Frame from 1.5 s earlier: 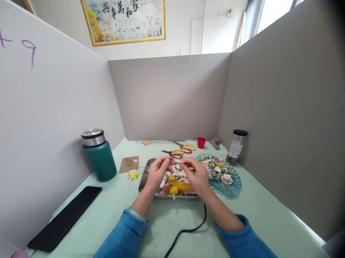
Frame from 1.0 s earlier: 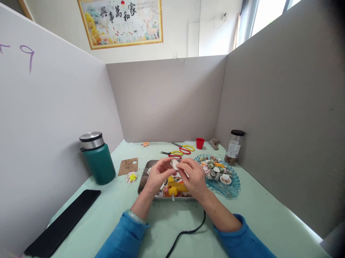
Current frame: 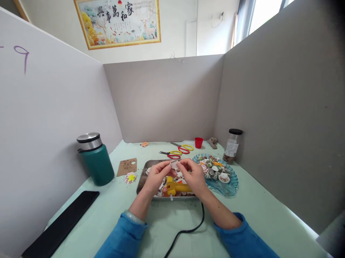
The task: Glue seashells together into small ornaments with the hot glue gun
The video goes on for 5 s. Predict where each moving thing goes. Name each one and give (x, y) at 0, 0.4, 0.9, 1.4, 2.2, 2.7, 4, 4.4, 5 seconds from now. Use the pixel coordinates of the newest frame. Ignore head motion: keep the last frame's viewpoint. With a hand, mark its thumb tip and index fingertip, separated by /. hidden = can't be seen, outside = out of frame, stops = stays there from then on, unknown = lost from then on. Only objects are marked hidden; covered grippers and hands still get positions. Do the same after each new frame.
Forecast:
left hand: (172, 166)/(176, 163) (174, 167)/(172, 164) (173, 166)/(173, 165) (173, 166)/(173, 165) (172, 165)/(173, 165) (173, 166)/(174, 166) (171, 163)/(173, 167) (172, 164)/(172, 169) (172, 164)/(171, 172)

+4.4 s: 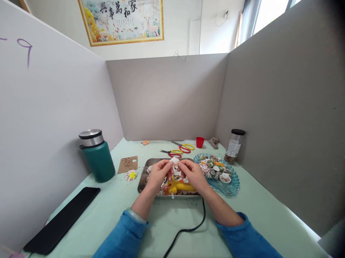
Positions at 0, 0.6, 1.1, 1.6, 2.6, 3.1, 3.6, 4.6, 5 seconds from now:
white glued seashell ornament: (175, 161) (175, 162) (185, 158) (199, 165) (222, 177) stops
round white seashell: hidden hidden hidden hidden hidden hidden hidden (159, 163) (169, 161)
left hand: (174, 162)/(174, 167) (174, 163)/(173, 170) (174, 163)/(174, 166) (177, 166)/(176, 171) (176, 167)/(176, 171) (167, 160)/(166, 160) (155, 163)/(156, 163) (153, 163)/(155, 163) (168, 165)/(167, 164)
right hand: (179, 163)/(178, 168) (179, 163)/(180, 168) (191, 159)/(190, 162) unknown

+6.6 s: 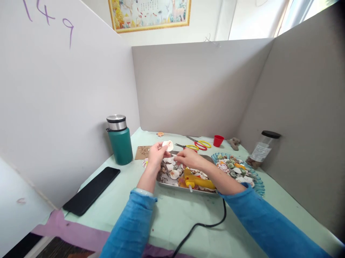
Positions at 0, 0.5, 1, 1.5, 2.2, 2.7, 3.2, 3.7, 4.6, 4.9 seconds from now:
round white seashell: (168, 145) (179, 152) (171, 148) (167, 144) (170, 147) (168, 146) (168, 145) (168, 145) (170, 146) (179, 151)
small pinkish seashell: hidden hidden hidden hidden hidden hidden hidden hidden (179, 153) (183, 148)
left hand: (170, 145)/(168, 144) (180, 153)/(179, 147) (172, 147)/(170, 142) (168, 144)/(166, 140) (171, 147)/(170, 143) (168, 146)/(168, 141) (169, 145)/(167, 141) (168, 146)/(167, 141) (170, 147)/(170, 139) (182, 151)/(183, 150)
right hand: (175, 160)/(178, 166) (189, 156)/(191, 165) (183, 162)/(186, 163) (170, 179)/(164, 179) (181, 160)/(181, 160) (171, 172)/(169, 174) (168, 169)/(167, 172) (170, 177)/(168, 177) (180, 157)/(177, 157) (187, 149)/(181, 147)

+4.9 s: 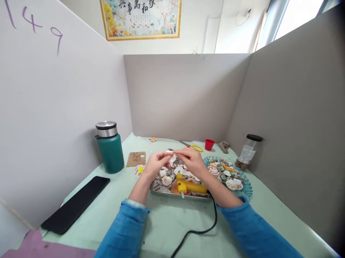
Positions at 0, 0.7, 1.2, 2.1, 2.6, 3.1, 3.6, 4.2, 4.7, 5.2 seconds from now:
yellow hot glue gun: (187, 186) (187, 186) (187, 186) (203, 161) (198, 163) stops
right hand: (178, 155)/(173, 153) (179, 157)/(177, 157) (180, 156)/(177, 157) (198, 169)/(194, 166) (191, 173)/(187, 169) (189, 174)/(186, 171) (190, 173)/(189, 177) (190, 173)/(187, 171) stops

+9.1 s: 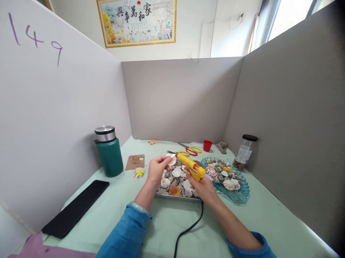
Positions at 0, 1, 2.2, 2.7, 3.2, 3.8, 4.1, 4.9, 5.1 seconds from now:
yellow hot glue gun: (192, 167) (190, 169) (191, 169) (194, 167) (196, 163) (203, 161) (206, 159) (200, 162) (200, 163)
round white seashell: (171, 159) (171, 160) (171, 159) (171, 159) (174, 162) (184, 169) (180, 166) (183, 167) (183, 168)
left hand: (172, 157)/(172, 158) (172, 157)/(172, 159) (172, 158)/(172, 159) (172, 158)/(172, 158) (176, 161)/(175, 161) (186, 169)/(184, 169) (185, 167)/(182, 159) (184, 168)/(184, 165) (183, 168)/(183, 166)
right hand: (187, 174)/(185, 169) (186, 176)/(184, 174) (187, 175)/(184, 172) (189, 173)/(187, 168) (191, 171)/(189, 166) (193, 167)/(193, 163) (195, 167)/(195, 162) (190, 167)/(190, 164) (189, 167)/(190, 167)

